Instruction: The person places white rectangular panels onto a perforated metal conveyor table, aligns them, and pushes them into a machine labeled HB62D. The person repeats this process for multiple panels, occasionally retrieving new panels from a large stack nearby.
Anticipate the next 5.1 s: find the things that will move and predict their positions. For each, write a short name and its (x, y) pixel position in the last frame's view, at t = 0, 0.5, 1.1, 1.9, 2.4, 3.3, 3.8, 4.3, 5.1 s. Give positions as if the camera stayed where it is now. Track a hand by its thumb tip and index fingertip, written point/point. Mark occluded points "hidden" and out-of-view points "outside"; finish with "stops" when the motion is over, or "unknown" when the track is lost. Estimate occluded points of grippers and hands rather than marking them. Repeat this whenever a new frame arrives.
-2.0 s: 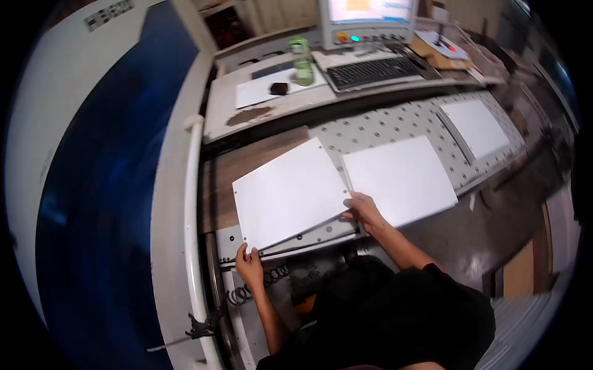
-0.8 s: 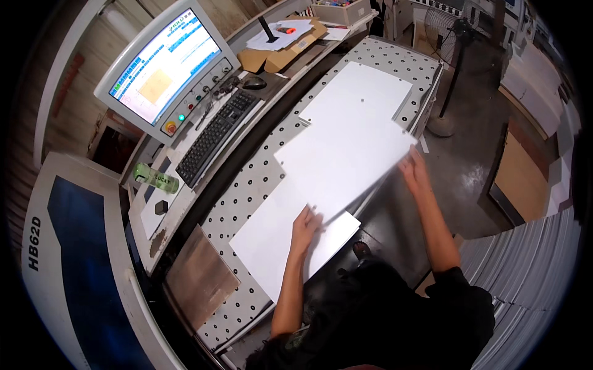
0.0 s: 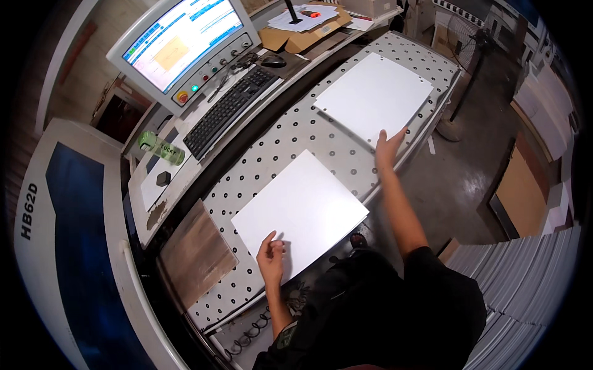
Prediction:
white rectangular panel: (301, 213) (301, 213) (288, 220) (270, 234) (211, 269) (172, 267) (168, 273) (164, 271) (162, 273)
brown wooden board: (197, 253) (200, 250) (200, 247) (191, 257) (179, 263) (182, 255) stops
left hand: (280, 242)/(274, 232) (229, 272)/(214, 271) (216, 274)/(199, 279) (204, 279)/(189, 285) (190, 288)/(186, 288) (192, 282)/(183, 293) (185, 292)/(178, 300) (182, 294)/(178, 301) (181, 295)/(178, 302)
right hand: (382, 130)/(406, 128) (386, 117)/(410, 115) (340, 189)/(341, 172) (323, 207)/(325, 191) (261, 254)/(254, 236) (199, 274)/(187, 255) (190, 284)/(178, 266) (188, 285)/(177, 267) (190, 289)/(178, 274)

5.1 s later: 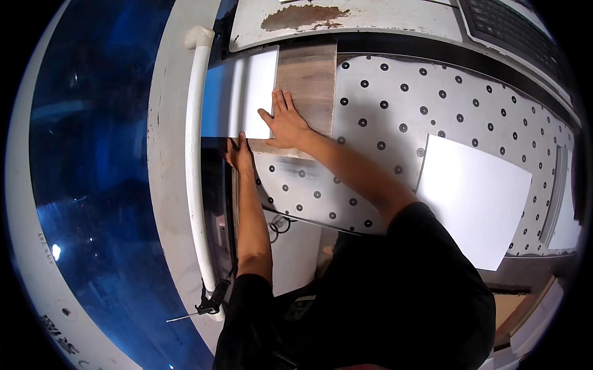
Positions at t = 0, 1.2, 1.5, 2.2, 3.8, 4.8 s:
white rectangular panel: (237, 95) (225, 110) (228, 117) (234, 204) stops
black air blow gun with coiled hose: (211, 301) (211, 301) (211, 301) (211, 301) (426, 264) (432, 262)
left hand: (243, 132)/(229, 134) (245, 133)/(233, 133) (250, 123)/(235, 125) (288, 145)/(270, 134) (395, 265)/(397, 258) (411, 258)/(415, 259)
right hand: (267, 140)/(262, 108) (269, 141)/(263, 109) (274, 135)/(271, 108) (292, 230)/(282, 205) (424, 269)/(427, 267) (428, 266)/(432, 269)

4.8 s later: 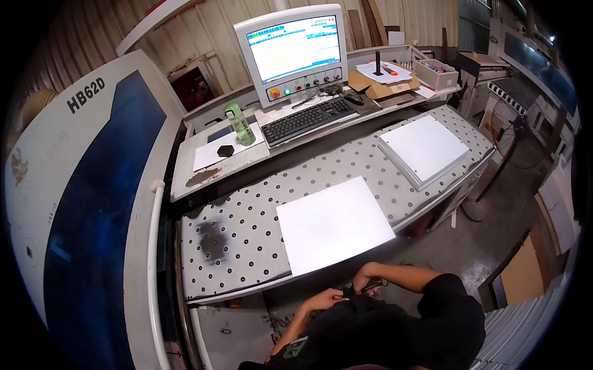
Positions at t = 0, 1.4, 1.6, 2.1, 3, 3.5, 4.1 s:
brown wooden board: (209, 225) (209, 225) (209, 225) (209, 225) (209, 225) (209, 225) (238, 219)
black air blow gun with coiled hose: (357, 290) (366, 290) (364, 291) (367, 292) (366, 296) (367, 290) (362, 306)
left hand: (341, 302)/(346, 301) (340, 291)/(348, 300) (340, 291)/(348, 300) (336, 293)/(344, 301) (340, 303)/(342, 303) (308, 287)/(308, 283) (232, 241)/(214, 234)
right hand: (360, 297)/(367, 296) (361, 298)/(366, 299) (357, 300)/(363, 298) (356, 298)/(364, 302) (354, 301)/(364, 303) (360, 302)/(368, 300) (354, 319)/(361, 318)

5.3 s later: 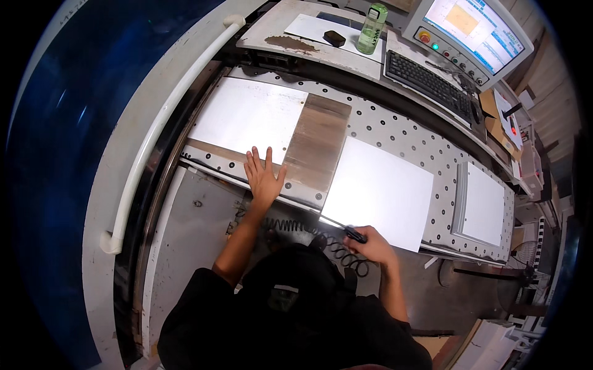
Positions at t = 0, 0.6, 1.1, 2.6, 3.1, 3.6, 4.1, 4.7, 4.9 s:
white rectangular panel: (250, 118) (239, 121) (232, 122) (240, 114) (250, 113) stops
brown wooden board: (309, 151) (298, 155) (290, 154) (310, 134) (316, 131) stops
black air blow gun with coiled hose: (355, 235) (363, 226) (335, 197) (186, 168) (200, 110) (235, 159) (211, 189) (106, 222) (116, 222)
left hand: (284, 167)/(268, 147) (283, 167)/(271, 148) (281, 167)/(274, 150) (190, 165)/(195, 184) (205, 105)/(204, 124) (238, 159)/(235, 177) (216, 191)/(214, 209) (113, 209)/(114, 211) (123, 207)/(109, 214)
right hand: (346, 240)/(347, 241) (353, 228)/(355, 236) (321, 203)/(325, 212) (273, 149)/(282, 130) (272, 148)/(280, 130) (285, 142)/(287, 131) stops

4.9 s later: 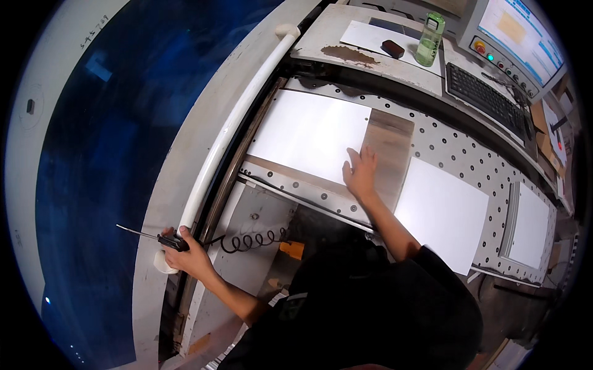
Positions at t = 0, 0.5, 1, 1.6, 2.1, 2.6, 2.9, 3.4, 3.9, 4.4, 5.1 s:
white rectangular panel: (310, 134) (313, 134) (312, 140) (302, 188) (380, 197) (489, 238) (516, 235) (525, 229) (532, 224) stops
brown wooden board: (386, 157) (386, 159) (383, 162) (383, 176) (383, 176) (383, 176) (383, 176) (383, 176) (351, 159) (320, 128) (308, 111)
left hand: (181, 228)/(164, 234) (286, 158)/(270, 141) (278, 161)/(260, 152) (248, 211)/(236, 203) (295, 214)/(290, 203) (451, 231)/(449, 210) (484, 250)/(485, 229) (443, 248)/(445, 233) (343, 195)/(323, 174) (328, 159)/(302, 140) (309, 133)/(287, 116)
right hand: (347, 164)/(351, 150) (347, 175)/(361, 159) (354, 182)/(362, 170) (348, 214)/(352, 208) (426, 246)/(421, 231) (502, 284)/(501, 272) (511, 280)/(510, 273) (513, 249)/(514, 263) (510, 251)/(519, 254) (464, 234)/(478, 227) (466, 227)/(478, 223)

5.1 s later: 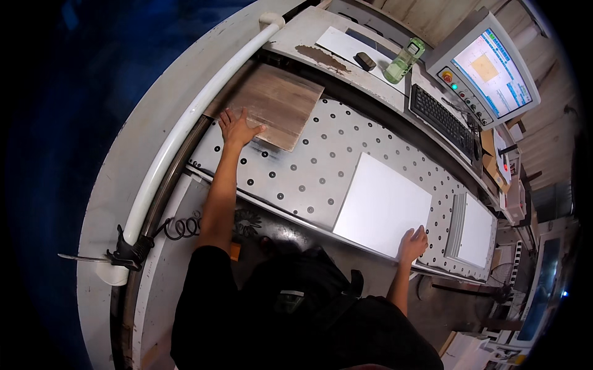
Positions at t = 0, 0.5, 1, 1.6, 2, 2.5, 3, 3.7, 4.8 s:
white rectangular panel: (385, 207) (376, 196) (369, 180) (339, 162) (252, 123) (246, 101) (234, 86) (230, 89) (239, 93)
brown wooden board: (270, 105) (270, 101) (270, 101) (270, 101) (270, 101) (270, 101) (270, 101) (270, 101) (287, 103)
left hand: (263, 129)/(242, 108) (259, 139)/(244, 121) (329, 202)/(320, 179) (291, 165)/(284, 156) (282, 176)/(264, 153) (268, 141)/(262, 126) (250, 112)/(244, 98) (216, 114)/(194, 111) (228, 119)/(203, 111)
right hand: (412, 231)/(423, 227) (403, 217)/(415, 212) (394, 197)/(407, 190) (363, 186)/(375, 177) (328, 180)/(331, 167) (330, 178)/(332, 167) (331, 177)/(332, 168) (327, 176)/(331, 164) (286, 157)/(295, 132)

